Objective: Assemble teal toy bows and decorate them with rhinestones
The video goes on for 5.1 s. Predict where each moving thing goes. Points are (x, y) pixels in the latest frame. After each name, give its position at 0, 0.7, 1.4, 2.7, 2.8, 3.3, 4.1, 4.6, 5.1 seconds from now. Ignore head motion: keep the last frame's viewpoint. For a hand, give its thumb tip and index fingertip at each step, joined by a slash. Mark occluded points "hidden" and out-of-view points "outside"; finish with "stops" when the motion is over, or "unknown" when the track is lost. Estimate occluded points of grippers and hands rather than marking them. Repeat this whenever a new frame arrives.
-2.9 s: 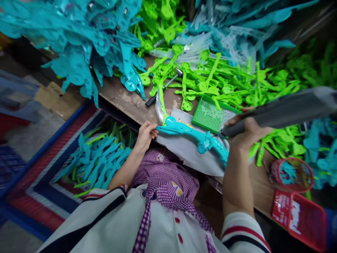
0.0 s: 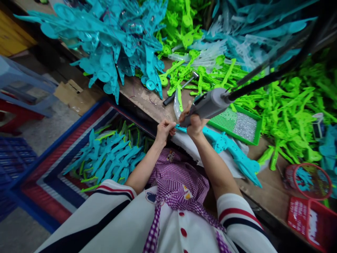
gray electric screwdriver: (207, 107) (275, 88) (287, 87) (261, 103) (317, 108) (280, 88) (319, 93) (258, 113) (238, 116)
left hand: (177, 123)/(170, 126) (200, 115)/(199, 106) (189, 135)/(195, 118) (189, 134)/(194, 120) (194, 136)/(198, 120) (203, 134)/(207, 128) (206, 135)/(208, 128) (205, 134)/(206, 127) (206, 134)/(204, 128)
right hand: (192, 115)/(184, 115) (265, 90)/(251, 91) (285, 87)/(267, 86) (264, 107)/(239, 101) (284, 106)/(257, 98) (270, 88)/(251, 90) (299, 99)/(274, 88) (242, 120)/(222, 113) (215, 117)/(214, 118)

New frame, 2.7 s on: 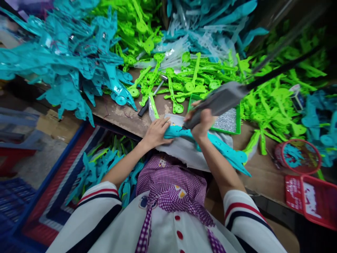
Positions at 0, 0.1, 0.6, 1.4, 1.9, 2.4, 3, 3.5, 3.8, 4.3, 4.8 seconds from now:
gray electric screwdriver: (217, 103) (264, 100) (238, 79) (269, 80) (220, 110) (206, 115) (243, 84) (253, 83) (313, 127) (321, 151) (288, 139)
left hand: (171, 139)/(172, 124) (176, 140)/(176, 124) (185, 136)/(187, 129) (187, 137)/(188, 128) (187, 136)/(187, 128) (187, 135)/(185, 129) (187, 136)/(188, 128) (187, 136)/(187, 128) (186, 135)/(187, 128) (214, 149)/(224, 144) (215, 149)/(223, 144)
right hand: (218, 107)/(200, 102) (235, 104)/(215, 97) (227, 82)/(215, 85) (252, 90)/(232, 81) (205, 121)/(191, 116) (184, 122)/(186, 122) (234, 86)/(221, 86) (251, 84)/(234, 84) (297, 133)/(267, 119) (301, 153)/(276, 135) (270, 143)/(252, 137)

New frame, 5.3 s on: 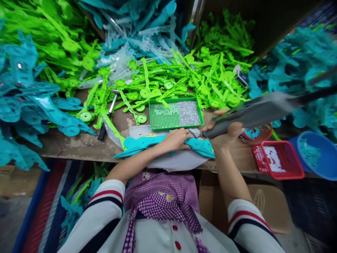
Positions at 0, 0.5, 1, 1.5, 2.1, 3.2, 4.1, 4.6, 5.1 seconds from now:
gray electric screwdriver: (247, 115) (193, 81) (194, 79) (275, 125) (251, 121) (192, 78) (211, 73) (292, 148) (277, 151)
right hand: (232, 121)/(212, 111) (180, 84)/(172, 85) (183, 82)/(175, 84) (277, 136)/(244, 124) (240, 128)/(224, 125) (182, 78)/(176, 84) (203, 77)/(191, 80) (280, 158)/(244, 143) (263, 157)/(237, 139)

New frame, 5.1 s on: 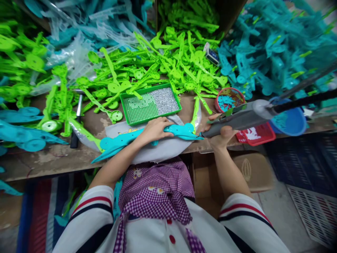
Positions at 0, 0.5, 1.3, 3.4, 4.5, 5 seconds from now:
gray electric screwdriver: (238, 119) (236, 119) (232, 117) (87, 35) stops
teal toy bow with green limbs: (152, 134) (152, 134) (152, 134) (153, 141) (147, 151) (141, 146)
right hand: (229, 128)/(208, 117) (224, 129)/(208, 119) (217, 130)/(207, 122) (119, 154)/(117, 156) (229, 128)/(220, 133) (219, 126)/(213, 131)

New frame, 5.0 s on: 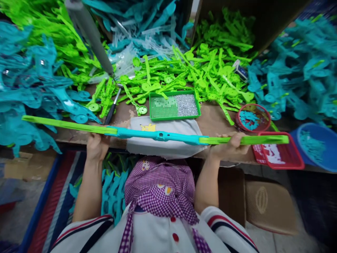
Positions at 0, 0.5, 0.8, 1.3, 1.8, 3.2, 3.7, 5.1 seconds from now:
teal toy bow with green limbs: (161, 136) (170, 131) (170, 130) (169, 132) (167, 141) (175, 128) (167, 127) (164, 129)
left hand: (96, 125)/(100, 127) (161, 154)/(158, 146) (219, 146)/(214, 142) (219, 149)/(210, 144) (213, 152)/(207, 145) (167, 130)/(167, 121) (159, 130)/(160, 125) (163, 130)/(158, 130)
right hand: (238, 133)/(231, 138) (252, 125)/(251, 132) (255, 115)/(254, 121) (250, 120)/(247, 124) (246, 127)/(242, 132) (242, 142)/(241, 141) (236, 130)/(232, 130) (260, 141)/(265, 140)

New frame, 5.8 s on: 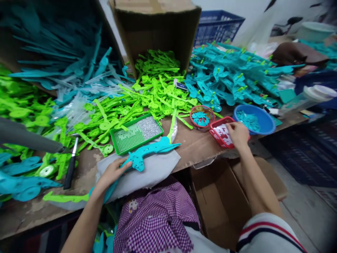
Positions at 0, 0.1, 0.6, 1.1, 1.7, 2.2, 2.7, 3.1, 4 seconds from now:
teal toy bow with green limbs: (137, 159) (137, 158) (137, 158) (138, 158) (125, 168) (126, 166) (126, 166) (136, 159) (130, 173)
small hammer with black grip: (72, 160) (72, 160) (72, 160) (72, 160) (70, 157) (64, 160) (108, 191) (168, 147) (179, 157)
left hand: (132, 161)/(133, 161) (133, 161)/(133, 161) (133, 161)/(134, 164) (134, 160)/(133, 164) (90, 163)/(83, 159) (63, 165)/(65, 160) (104, 220)/(103, 210) (128, 162)/(126, 157) (123, 183)/(136, 171)
right hand: (228, 124)/(226, 126) (218, 125)/(216, 128) (153, 144)/(157, 147) (150, 145)/(153, 149) (126, 160)/(129, 161) (112, 195)/(116, 198) (92, 213)/(88, 203) (162, 156)/(164, 155) (180, 160)/(178, 158)

